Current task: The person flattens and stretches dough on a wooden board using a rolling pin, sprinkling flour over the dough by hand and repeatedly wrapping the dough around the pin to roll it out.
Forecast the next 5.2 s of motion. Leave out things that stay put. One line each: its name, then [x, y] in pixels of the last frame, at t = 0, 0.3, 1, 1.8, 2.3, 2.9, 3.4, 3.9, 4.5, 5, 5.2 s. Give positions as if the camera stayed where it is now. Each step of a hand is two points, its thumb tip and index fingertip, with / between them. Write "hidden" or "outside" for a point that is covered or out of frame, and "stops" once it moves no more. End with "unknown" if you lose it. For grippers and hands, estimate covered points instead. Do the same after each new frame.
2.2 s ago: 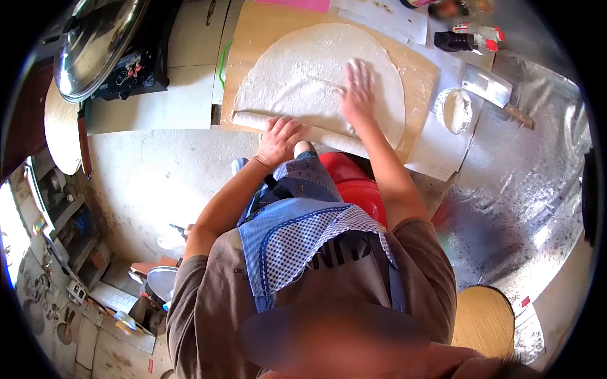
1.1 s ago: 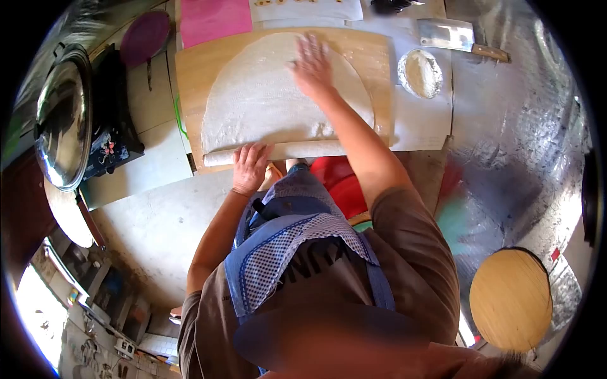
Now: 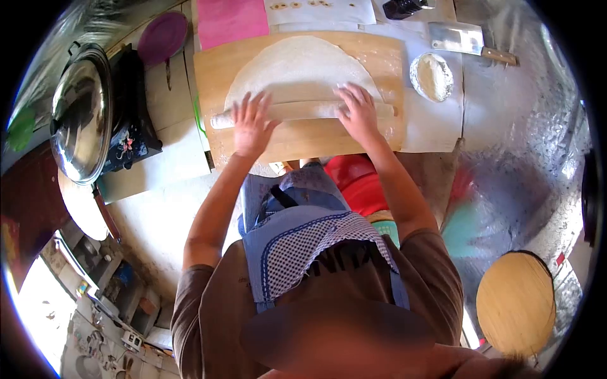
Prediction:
round dough sheet: [302, 81] [303, 94] [303, 98] [305, 90] [308, 137] [302, 80] [301, 84] [301, 81] [303, 90] [307, 84] [305, 92]
thick rolling pin: [303, 110] [307, 124] [307, 120] [307, 99] [309, 141] [303, 93] [303, 88] [302, 88] [304, 110] [306, 93] [305, 112]
left hand: [277, 119]/[270, 94] [257, 137]/[261, 119] [280, 139]/[267, 110] [247, 89]/[231, 69] [271, 159]/[267, 136] [309, 127]/[296, 94] [299, 83]/[276, 57] [278, 85]/[256, 61] [262, 137]/[245, 110] [256, 93]/[239, 70] [260, 126]/[241, 102]
right hand: [337, 105]/[339, 86] [349, 131]/[344, 113] [338, 131]/[342, 105] [359, 76]/[369, 56] [351, 146]/[346, 127] [315, 120]/[319, 92] [310, 86]/[316, 60] [323, 86]/[326, 61] [344, 131]/[348, 103] [355, 80]/[364, 60] [363, 113]/[365, 93]

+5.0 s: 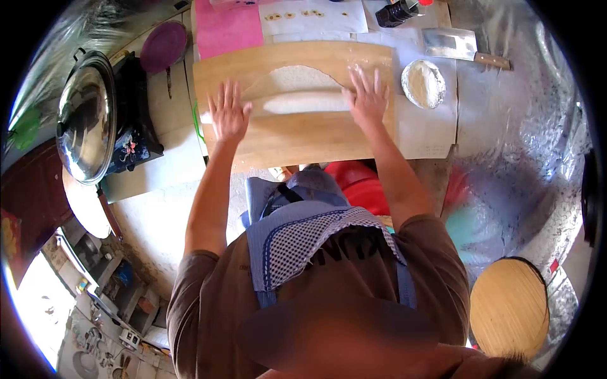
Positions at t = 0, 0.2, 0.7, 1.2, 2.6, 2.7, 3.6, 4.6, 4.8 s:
thick rolling pin: [298, 102] [298, 120] [302, 93] stops
thin tapered brown rolling pin: hidden hidden hidden hidden hidden hidden hidden [320, 210] [300, 222]
upturned red plastic basin: [365, 192] [365, 192] [365, 192] [365, 192] [355, 207] [351, 206] [356, 223] [358, 213] [361, 198]
round woven straw tray: [375, 226] [375, 226] [375, 226] [375, 226] [371, 240] [373, 241] [384, 245] [383, 243] [380, 234]
green plastic colander: [378, 236] [378, 236] [378, 236] [378, 236] [379, 254] [381, 254] [392, 247] [392, 252] [385, 251]
left hand: [251, 103]/[234, 81] [254, 134]/[236, 110] [252, 86]/[236, 66] [320, 207]/[330, 193] [330, 221]/[330, 214] [330, 224]/[331, 217] [340, 237]/[343, 229] [331, 227]/[331, 219] [322, 227]/[327, 216]
right hand: [346, 89]/[354, 69] [353, 121]/[355, 101] [362, 76]/[364, 56] [343, 220]/[348, 210] [322, 246]/[324, 242] [320, 239]/[321, 235] [334, 209]/[334, 207] [290, 237]/[284, 239] [278, 254]/[272, 256]

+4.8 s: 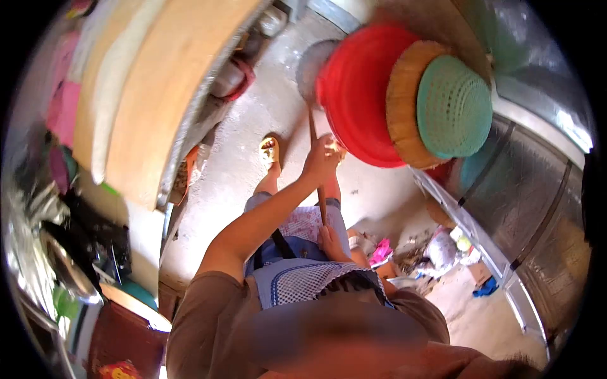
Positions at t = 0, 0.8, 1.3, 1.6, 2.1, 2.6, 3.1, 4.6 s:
round dough sheet: [109, 81] [109, 81] [121, 73] [138, 81] [154, 84] [167, 90] stops
thick rolling pin: [111, 83] [111, 83] [123, 79] [158, 88] [184, 98] [195, 102] [201, 103] [223, 107]
thin tapered brown rolling pin: [318, 171] [133, 156] [102, 55] [122, 61] [132, 69] [123, 95] [111, 82] [97, 77]
left hand: [336, 154]/[331, 134] [126, 197]/[115, 193] [94, 124]/[72, 117] [140, 146]/[117, 131] [148, 149]/[128, 134] [149, 158]/[130, 146] [145, 158]/[127, 147] [88, 124]/[82, 124]
right hand: [323, 228]/[319, 236] [170, 108]/[159, 94] [124, 21]/[117, 16] [153, 24]/[144, 18] [163, 31]/[151, 26] [140, 52]/[125, 53] [127, 45]/[118, 41] [95, 121]/[90, 110]

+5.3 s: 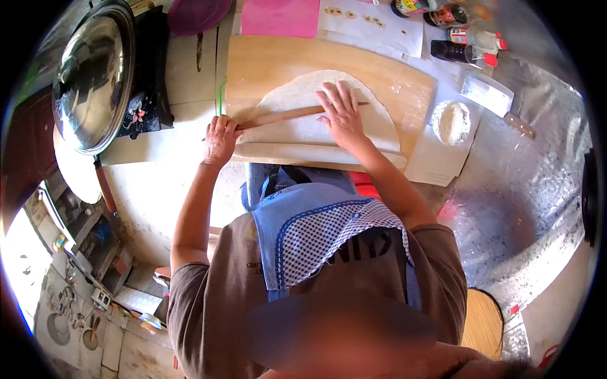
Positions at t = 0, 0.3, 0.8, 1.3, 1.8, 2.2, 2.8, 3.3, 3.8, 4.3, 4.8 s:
round dough sheet: [318, 121] [318, 121] [318, 121] [318, 121] [318, 121] [318, 121] [318, 121] [325, 122] [323, 95] [319, 123] [336, 72]
thick rolling pin: [318, 153] [318, 153] [318, 153] [318, 153] [318, 153] [318, 153] [318, 153] [316, 155] [329, 103] [319, 127] [336, 84]
thin tapered brown rolling pin: [286, 115] [279, 88] [267, 113] [283, 93] [296, 88] [333, 112] [359, 104] [352, 73] [315, 59] [326, 92] [323, 45]
left hand: [240, 132]/[236, 123] [230, 112]/[224, 102] [222, 138]/[217, 132] [235, 104]/[231, 95] [241, 97]/[240, 85] [294, 103]/[298, 95] [316, 87]/[322, 78] [294, 82]/[296, 73] [262, 105]/[260, 93] [270, 117]/[266, 112] [264, 82]/[259, 76]
right hand: [318, 118]/[316, 92] [298, 63]/[300, 39] [286, 91]/[283, 67] [319, 71]/[324, 49] [324, 70]/[332, 46] [372, 110]/[386, 94] [394, 100]/[411, 87] [337, 171]/[341, 149] [350, 114]/[356, 94] [347, 140]/[353, 118] [367, 106]/[377, 87]

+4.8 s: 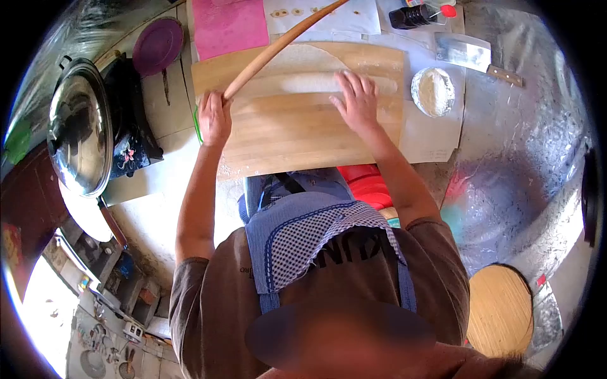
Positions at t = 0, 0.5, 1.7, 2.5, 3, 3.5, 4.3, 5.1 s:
round dough sheet: [302, 72] [298, 104] [299, 114] stops
thick rolling pin: [303, 83] [302, 143] [305, 158] stops
thin tapered brown rolling pin: [275, 49] [299, 111] [220, 122] [236, 113] [242, 105] [257, 99] [312, 61] [363, 128]
left hand: [228, 101]/[222, 96] [249, 155]/[245, 146] [198, 155]/[192, 147] [211, 139]/[208, 127] [213, 132]/[210, 118] [215, 119]/[214, 106] [269, 39]/[264, 16] [337, 126]/[346, 100]
right hand: [334, 97]/[337, 76] [332, 154]/[329, 135] [226, 101]/[215, 80] [262, 79]/[256, 56] [266, 69]/[260, 48] [289, 70]/[286, 49] [347, 38]/[356, 24] [391, 145]/[396, 136]

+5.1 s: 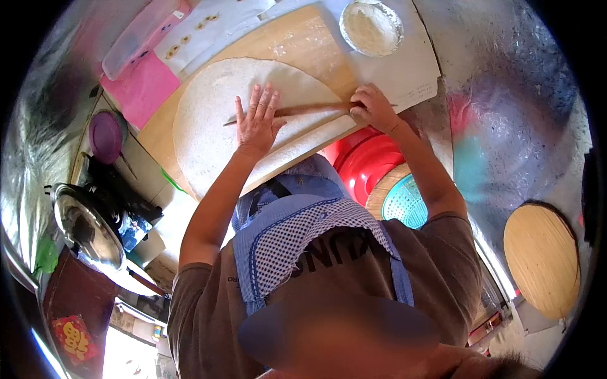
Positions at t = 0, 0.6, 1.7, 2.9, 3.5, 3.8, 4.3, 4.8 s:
thin tapered brown rolling pin: [310, 109] [302, 94] [324, 107] [297, 67] [234, 92] [243, 117] [241, 112] [235, 103]
left hand: [282, 121]/[275, 91] [265, 88]/[259, 61] [289, 89]/[291, 62] [261, 33]/[257, 9] [202, 96]/[183, 77] [224, 143]/[204, 118] [225, 137]/[201, 113] [208, 124]/[198, 118]
right hand: [352, 110]/[353, 98] [338, 100]/[340, 87] [357, 113]/[358, 102] [321, 75]/[320, 62] [241, 74]/[233, 48] [267, 109]/[259, 81] [263, 92]/[255, 67] [262, 90]/[251, 66]

